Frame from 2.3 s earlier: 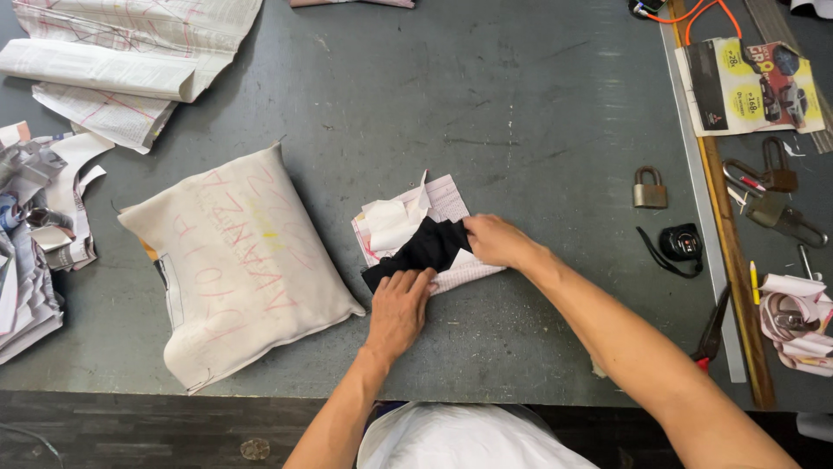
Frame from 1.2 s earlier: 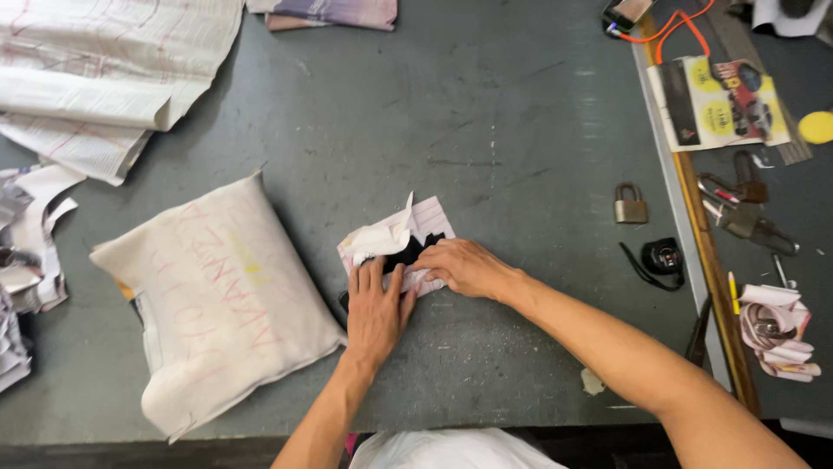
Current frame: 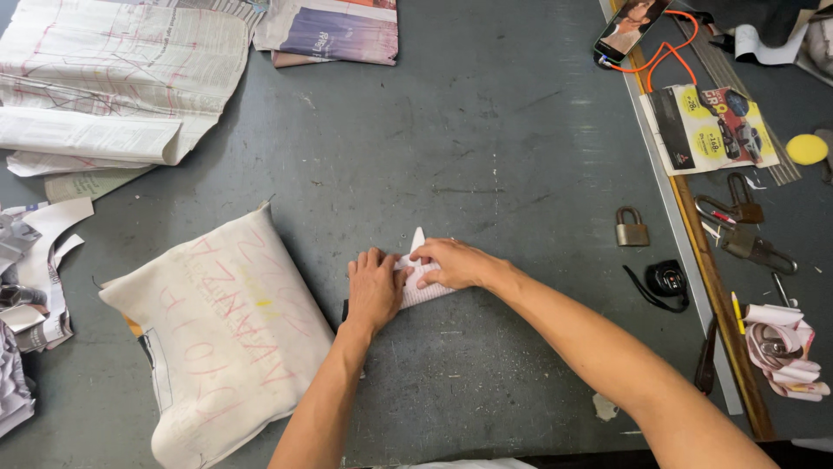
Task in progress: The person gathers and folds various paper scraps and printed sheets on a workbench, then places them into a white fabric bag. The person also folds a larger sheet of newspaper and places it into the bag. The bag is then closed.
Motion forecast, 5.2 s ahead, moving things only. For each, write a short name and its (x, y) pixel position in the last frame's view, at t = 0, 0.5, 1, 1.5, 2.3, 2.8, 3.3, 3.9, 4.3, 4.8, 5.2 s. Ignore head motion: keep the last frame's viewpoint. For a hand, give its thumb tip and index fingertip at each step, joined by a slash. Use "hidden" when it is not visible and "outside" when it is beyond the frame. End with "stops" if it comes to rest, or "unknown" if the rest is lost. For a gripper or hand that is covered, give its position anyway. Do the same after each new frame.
white fabric bag with red writing: (219, 336) (219, 336) (219, 336) (219, 336) (219, 336) (219, 336) (219, 336) (219, 336) (219, 336) (232, 323) (294, 316)
bundle of pinkish paper and black scraps: (410, 280) (429, 309) (436, 322) (422, 320) (435, 314) (436, 314) (431, 318) (432, 326) (437, 328) (510, 338) (522, 343)
left hand: (407, 269)/(399, 259) (426, 304)/(418, 294) (433, 319)/(423, 307) (440, 329)/(435, 323) (434, 318)/(428, 304) (430, 309)/(419, 305) (423, 306)/(413, 303) (424, 317)/(415, 316) (388, 341)/(375, 325) (238, 381)/(235, 384) (380, 369)/(368, 351)
right hand: (418, 286)/(411, 257) (439, 321)/(432, 299) (446, 336)/(427, 288) (450, 334)/(434, 257) (451, 346)/(435, 301) (439, 340)/(432, 303) (436, 330)/(422, 303) (441, 341)/(425, 311) (446, 342)/(431, 311) (509, 349)/(513, 322) (518, 347)/(518, 318)

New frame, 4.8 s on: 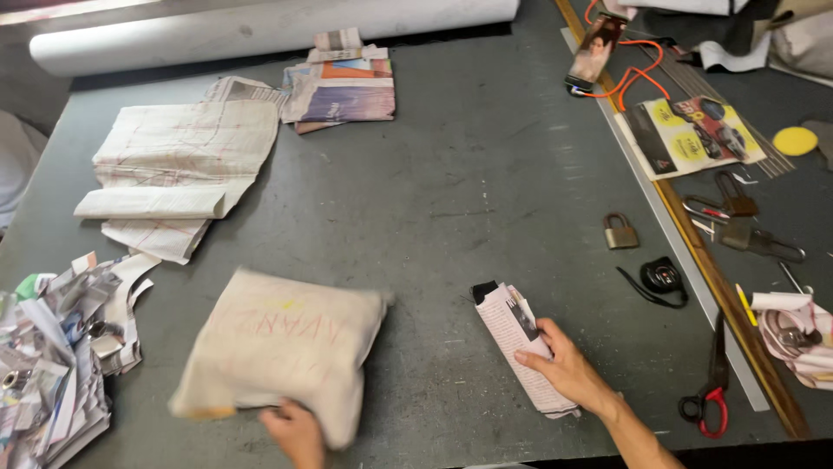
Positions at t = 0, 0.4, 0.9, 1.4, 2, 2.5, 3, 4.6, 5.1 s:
white fabric bag with red writing: (284, 352) (330, 331) (333, 324) (338, 320) (442, 326) (448, 340) (446, 337) hidden hidden
bundle of pinkish paper and black scraps: (523, 349) (535, 354) (529, 357) (463, 385) (545, 198) (443, 340) (428, 331) hidden hidden
stack of blue, purple and orange newspaper sheets: (340, 85) (340, 85) (340, 85) (340, 85) (340, 85) (340, 85) (340, 85) (340, 85) (368, 74)
left hand: (285, 400)/(283, 405) (398, 374)/(387, 356) (366, 385)/(372, 330) (371, 337)/(368, 330) (386, 352)/(392, 354) (409, 375)/(407, 377) (396, 383)/(387, 379) unknown
right hand: (521, 358)/(526, 335) (529, 356)/(531, 331) (522, 354)/(520, 331) (481, 399)/(453, 361) (531, 252)/(518, 214) (418, 326)/(429, 269) (421, 374)/(421, 368) (384, 229)/(374, 215) (390, 110)/(380, 85)

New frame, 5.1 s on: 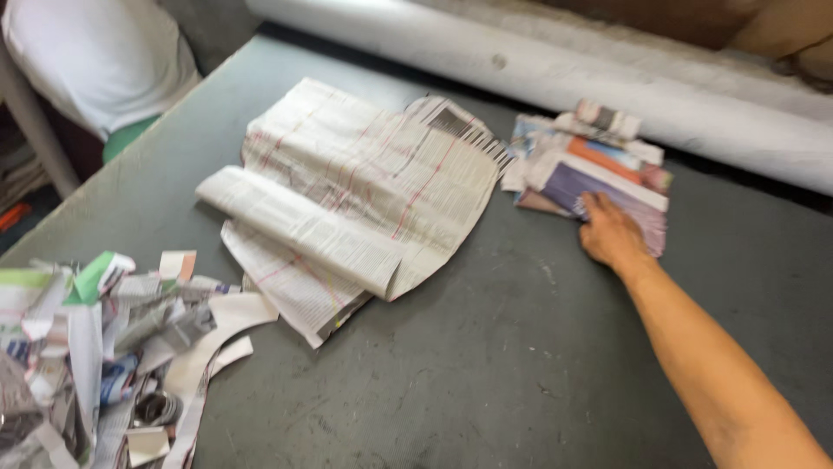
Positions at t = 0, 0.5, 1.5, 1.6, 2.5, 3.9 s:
stack of blue, purple and orange newspaper sheets: (592, 180) (663, 319) outside outside outside outside
right hand: (585, 226)/(586, 190) (645, 391)/(650, 365) outside outside outside outside

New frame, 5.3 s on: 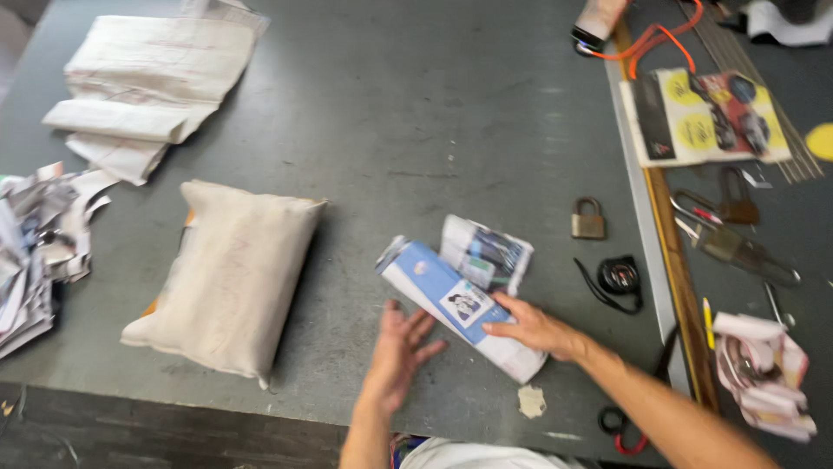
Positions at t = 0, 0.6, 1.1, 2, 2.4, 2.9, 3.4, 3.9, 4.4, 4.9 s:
white fabric bag with red writing: (228, 280) (228, 280) (228, 280) (228, 280) (228, 280) (228, 280) (262, 274) (280, 286) (425, 324) (415, 316)
stack of blue, purple and orange newspaper sheets: (462, 300) (428, 329) (438, 293) (432, 298) (437, 307) (479, 301) (530, 305) (490, 300) (453, 288) (426, 303)
left hand: (394, 313)/(394, 301) (434, 314)/(435, 307) (465, 319)/(429, 281) (395, 304)/(431, 299) (411, 300)/(440, 292) (263, 286)/(242, 269) (190, 275)/(181, 281) (246, 287)/(248, 291) (431, 339)/(425, 339) (435, 380)/(411, 342)
right hand: (485, 327)/(489, 299) (530, 278)/(516, 273) (468, 322)/(467, 269) (468, 293)/(443, 285) (461, 303)/(434, 295) (488, 304)/(477, 295) (535, 306)/(524, 297) (490, 291)/(518, 247) (478, 345)/(453, 330) (435, 387)/(448, 358)

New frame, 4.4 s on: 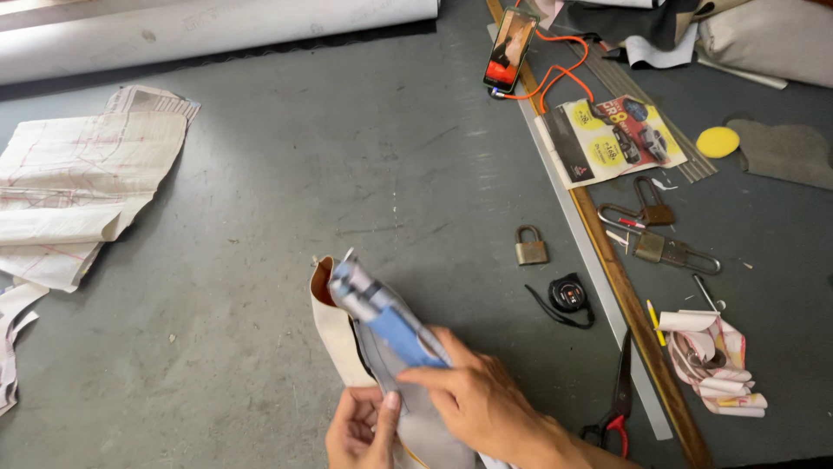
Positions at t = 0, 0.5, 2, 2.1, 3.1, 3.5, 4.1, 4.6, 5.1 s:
white fabric bag with red writing: (384, 378) (373, 372) (412, 364) (405, 372) (469, 364) (484, 357) (469, 373) (475, 387) (471, 389)
stack of blue, purple and orange newspaper sheets: (401, 336) (377, 357) (481, 297) (468, 299) (462, 188) (367, 418) (425, 376) (446, 376) (452, 373)
left hand: (392, 393)/(385, 394) (404, 436)/(373, 400) (357, 387)/(340, 355) (369, 332)/(358, 310) (389, 353)/(395, 314) (406, 391)/(407, 357) (363, 406)/(382, 346) (342, 415)/(382, 336) (345, 423)/(382, 341)
right hand: (435, 390)/(408, 380) (398, 445)/(408, 410) (482, 343)/(480, 333) (470, 348)/(469, 339) (509, 275)/(457, 250) (393, 415)/(344, 396) (491, 374)/(431, 346) (485, 375)/(422, 345) (415, 420)/(390, 381)

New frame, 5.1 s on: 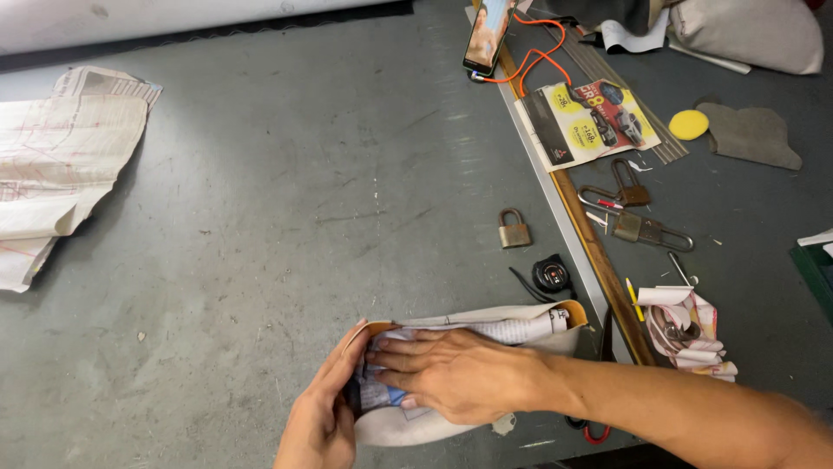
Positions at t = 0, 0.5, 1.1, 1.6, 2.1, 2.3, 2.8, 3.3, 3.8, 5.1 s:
white fabric bag with red writing: (462, 373) (456, 368) (459, 353) (457, 370) (454, 371) (453, 369) (466, 337) (466, 357) (472, 350) (465, 357)
stack of blue, purple and orange newspaper sheets: (442, 358) (452, 351) (461, 349) (551, 348) (528, 343) (517, 336) (485, 340) (485, 340) hidden hidden
left hand: (335, 413)/(371, 329) (334, 433)/(362, 330) (487, 410)/(514, 377) (518, 401)/(579, 369) (508, 391)/(554, 366) (509, 390)/(551, 365) (459, 349)/(488, 319) (447, 363)/(459, 353) (452, 382)/(454, 356) (425, 371)/(431, 365)
right hand: (408, 407)/(380, 369) (416, 401)/(377, 367) (545, 405)/(536, 378) (574, 376)/(596, 326) (580, 364)/(570, 330) (556, 364)/(548, 324) (496, 394)/(494, 327) (484, 387)/(481, 375) (488, 358)/(488, 346) (498, 351)/(509, 340)

